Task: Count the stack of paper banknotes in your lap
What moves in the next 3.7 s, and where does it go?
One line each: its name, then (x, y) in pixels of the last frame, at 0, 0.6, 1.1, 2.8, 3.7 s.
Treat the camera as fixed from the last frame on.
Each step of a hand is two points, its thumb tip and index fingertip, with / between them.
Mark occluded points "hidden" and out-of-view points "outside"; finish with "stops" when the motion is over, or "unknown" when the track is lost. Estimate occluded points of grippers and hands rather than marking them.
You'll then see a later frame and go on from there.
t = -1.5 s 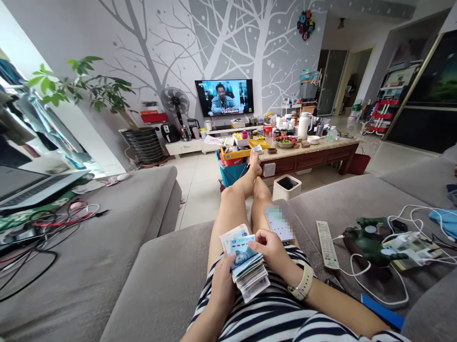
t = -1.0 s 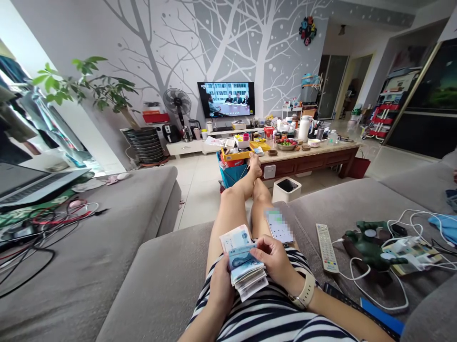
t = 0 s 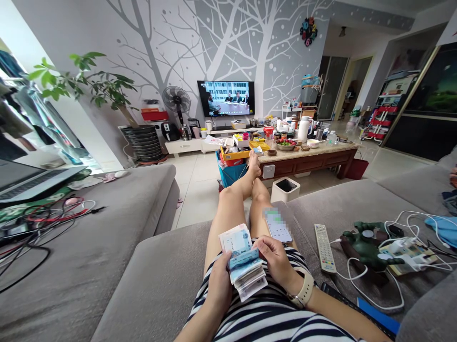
left hand: (233, 250)/(241, 249) (239, 252)/(238, 260) (234, 250)/(240, 250) (239, 251)/(238, 259) (232, 250)/(239, 254)

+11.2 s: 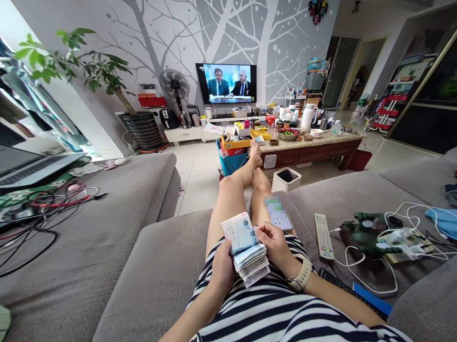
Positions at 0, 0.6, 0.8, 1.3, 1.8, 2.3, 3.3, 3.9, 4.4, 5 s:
left hand: (235, 239)/(243, 242) (237, 238)/(243, 240) (237, 238)/(243, 238) (235, 237)/(242, 241) (234, 236)/(241, 236) (234, 236)/(243, 236) (237, 236)/(243, 237) (234, 237)/(241, 232) stops

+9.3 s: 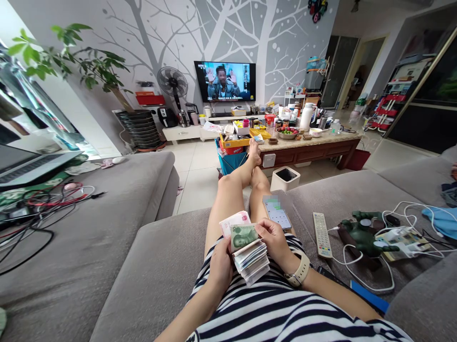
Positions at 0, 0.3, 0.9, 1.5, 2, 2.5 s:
right hand: (255, 226)/(258, 236) (257, 223)/(256, 237) (253, 226)/(257, 227) (256, 225)/(260, 237) stops

